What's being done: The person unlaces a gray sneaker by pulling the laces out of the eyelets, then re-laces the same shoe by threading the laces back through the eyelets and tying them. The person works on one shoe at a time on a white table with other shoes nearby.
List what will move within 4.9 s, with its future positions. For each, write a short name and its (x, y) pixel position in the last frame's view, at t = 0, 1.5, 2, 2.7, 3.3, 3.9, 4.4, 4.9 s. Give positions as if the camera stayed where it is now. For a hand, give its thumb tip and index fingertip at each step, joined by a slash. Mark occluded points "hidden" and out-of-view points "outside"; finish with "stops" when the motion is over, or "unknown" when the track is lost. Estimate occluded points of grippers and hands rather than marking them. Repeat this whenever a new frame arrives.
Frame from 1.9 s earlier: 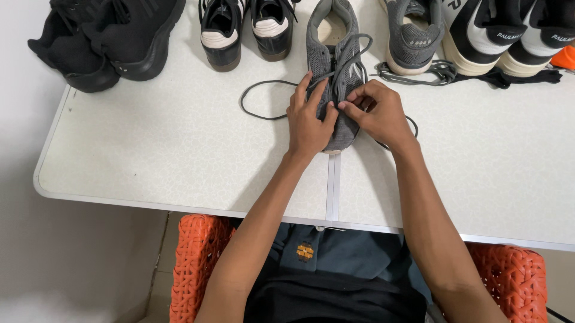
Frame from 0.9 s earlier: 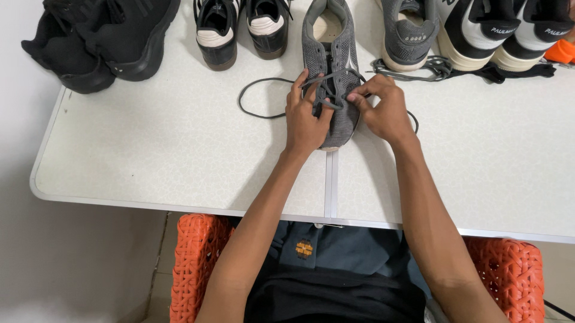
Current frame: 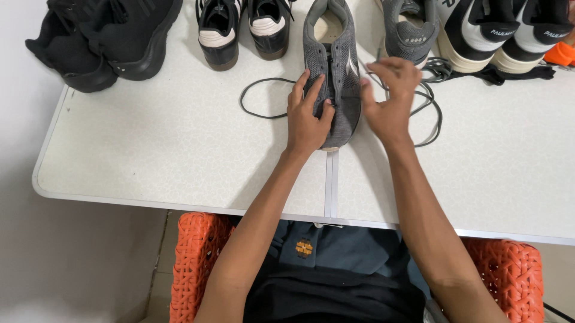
right hand: (366, 85)/(368, 72) (334, 103)/(331, 79) (337, 98)/(337, 87) (336, 102)/(331, 80) (336, 102)/(334, 84) (337, 102)/(336, 85) (348, 90)/(349, 65) (356, 86)/(360, 68)

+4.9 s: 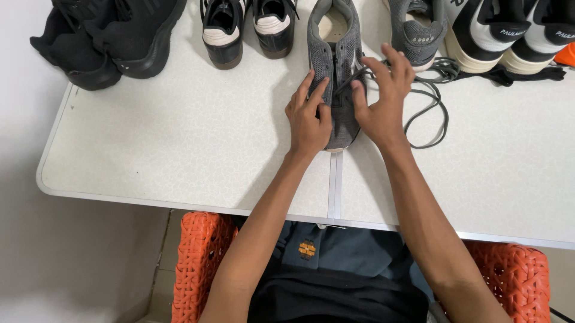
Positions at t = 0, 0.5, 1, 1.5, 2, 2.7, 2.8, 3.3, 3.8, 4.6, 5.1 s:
loose dark gray shoelace: (420, 97) (419, 97) (416, 96) (416, 96) (416, 97) (420, 97) (419, 97) (420, 98) (416, 96) (325, 85) (314, 90)
left hand: (323, 106)/(327, 81) (330, 111)/(310, 72) (328, 111)/(298, 73) (327, 111)/(300, 75) (322, 113)/(340, 82) (325, 112)/(330, 90) (327, 110)/(332, 86) (325, 89)/(325, 81) (335, 107)/(333, 90) (291, 90)/(291, 78) (293, 88)/(294, 88)
right hand: (359, 86)/(364, 67) (338, 101)/(336, 70) (342, 94)/(348, 89) (366, 76)/(372, 78) (358, 83)/(360, 82) (375, 75)/(377, 76) (371, 76)/(374, 76) (360, 86)/(360, 80) (346, 95)/(343, 87) (350, 95)/(348, 89) (337, 98)/(335, 91)

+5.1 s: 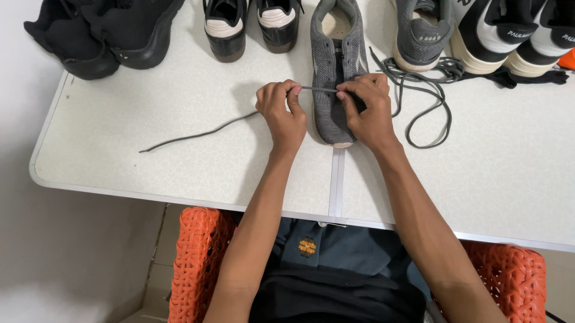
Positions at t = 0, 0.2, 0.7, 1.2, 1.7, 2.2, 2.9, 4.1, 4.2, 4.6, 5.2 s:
loose dark gray shoelace: (319, 89) (325, 92) (325, 92) (321, 87) (319, 96) (316, 88) (272, 112) (252, 112) (251, 112) (244, 116) (244, 119)
left hand: (298, 86)/(299, 86) (326, 98)/(319, 77) (315, 91)/(314, 88) (319, 99)/(310, 74) (327, 101)/(322, 99) (325, 101)/(322, 86) (333, 102)/(330, 87) (331, 103)/(329, 94) (317, 95)/(315, 90) (332, 102)/(329, 86) (308, 93)/(303, 79)

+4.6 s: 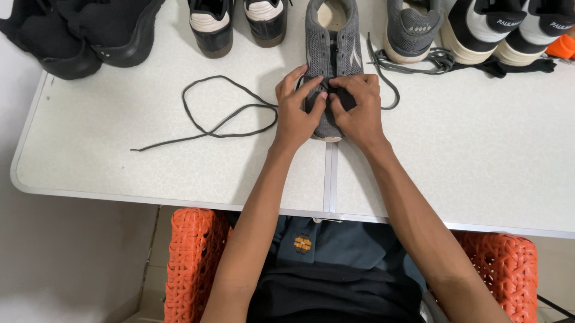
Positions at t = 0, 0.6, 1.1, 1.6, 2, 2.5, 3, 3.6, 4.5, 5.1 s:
gray knit sneaker: (333, 65) (337, 66) (334, 66) (333, 65) (333, 64) (333, 66) (332, 66) (343, 68) (356, 62) (361, 60)
loose dark gray shoelace: (234, 113) (233, 117) (232, 117) (233, 116) (222, 114) (223, 113) (217, 115) (226, 110) stops
left hand: (324, 97)/(320, 81) (299, 88)/(293, 74) (301, 84)/(299, 82) (320, 96)/(320, 91) (307, 88)/(299, 69) (282, 81)/(281, 80) (278, 93)/(270, 83) (325, 113)/(314, 76) (317, 100)/(310, 78) (273, 85)/(271, 66)
right hand: (335, 98)/(334, 83) (336, 97)/(335, 82) (331, 119)/(361, 65) (331, 115)/(359, 64) (331, 115)/(359, 65) (331, 114)/(359, 64) (337, 102)/(363, 68) (363, 82)/(376, 78) (370, 78)/(372, 67) (410, 63)/(419, 45)

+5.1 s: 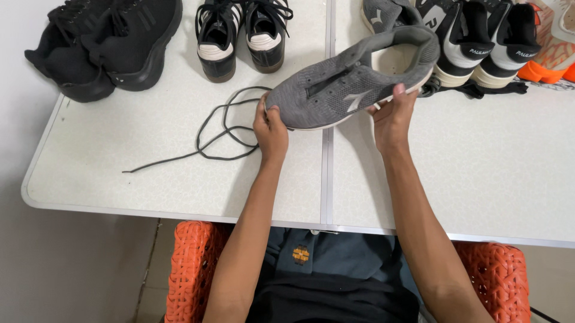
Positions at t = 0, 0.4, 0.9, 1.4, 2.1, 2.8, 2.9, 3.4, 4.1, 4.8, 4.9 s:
gray knit sneaker: (352, 83) (319, 88) (306, 99) (315, 81) (352, 64) (341, 46) (344, 43) (345, 36) (344, 30) (343, 37) (343, 37)
bundled gray shoelace: (429, 88) (429, 88) (429, 88) (429, 88) (429, 88) (429, 88) (429, 88) (429, 88) (429, 88) (420, 73) (420, 74)
left hand: (272, 105)/(271, 88) (263, 101)/(245, 92) (266, 107)/(235, 92) (286, 108)/(250, 85) (341, 128)/(332, 99) (353, 93)/(319, 61) (351, 91)/(319, 61) (350, 86)/(321, 59) (345, 78)/(324, 51) (383, 106)/(386, 84) (384, 105)/(384, 83)
right hand: (397, 85)/(404, 69) (383, 87)/(391, 70) (335, 136)/(358, 87) (350, 116)/(366, 81) (342, 100)/(392, 82) (353, 95)/(365, 77) (350, 96)/(361, 78) (342, 101)/(355, 80) (354, 98)/(360, 89) (399, 102)/(402, 87) (400, 100)/(404, 86)

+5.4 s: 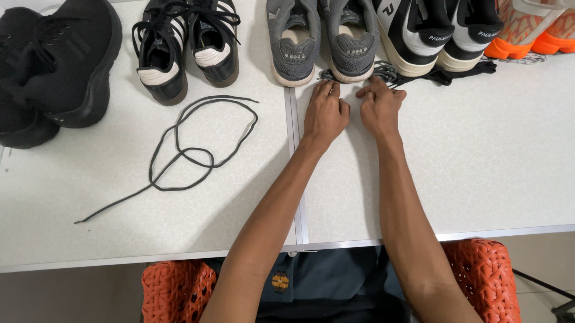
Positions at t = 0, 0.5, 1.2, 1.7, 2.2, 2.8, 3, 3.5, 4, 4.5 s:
loose dark gray shoelace: (187, 149) (187, 149) (187, 149) (186, 146) (202, 148) (201, 148) (202, 149) (201, 150) (204, 148) (207, 150)
bundled gray shoelace: (370, 76) (372, 78) (359, 92) stops
left hand: (341, 100)/(335, 82) (338, 107)/(335, 92) (245, 114)/(246, 102) (256, 111)/(256, 107) (288, 125)/(287, 122) (287, 131)/(286, 126) (287, 134)/(286, 128) (268, 128)/(268, 124) (276, 130)/(276, 125) (282, 131)/(281, 127)
right hand: (370, 96)/(358, 96) (370, 94)/(367, 97) (276, 134)/(276, 125) (282, 123)/(281, 114) (289, 118)/(283, 114) (295, 118)/(289, 115) (288, 128)/(283, 124) (316, 111)/(313, 106) (309, 117)/(304, 111) (292, 131)/(288, 125)

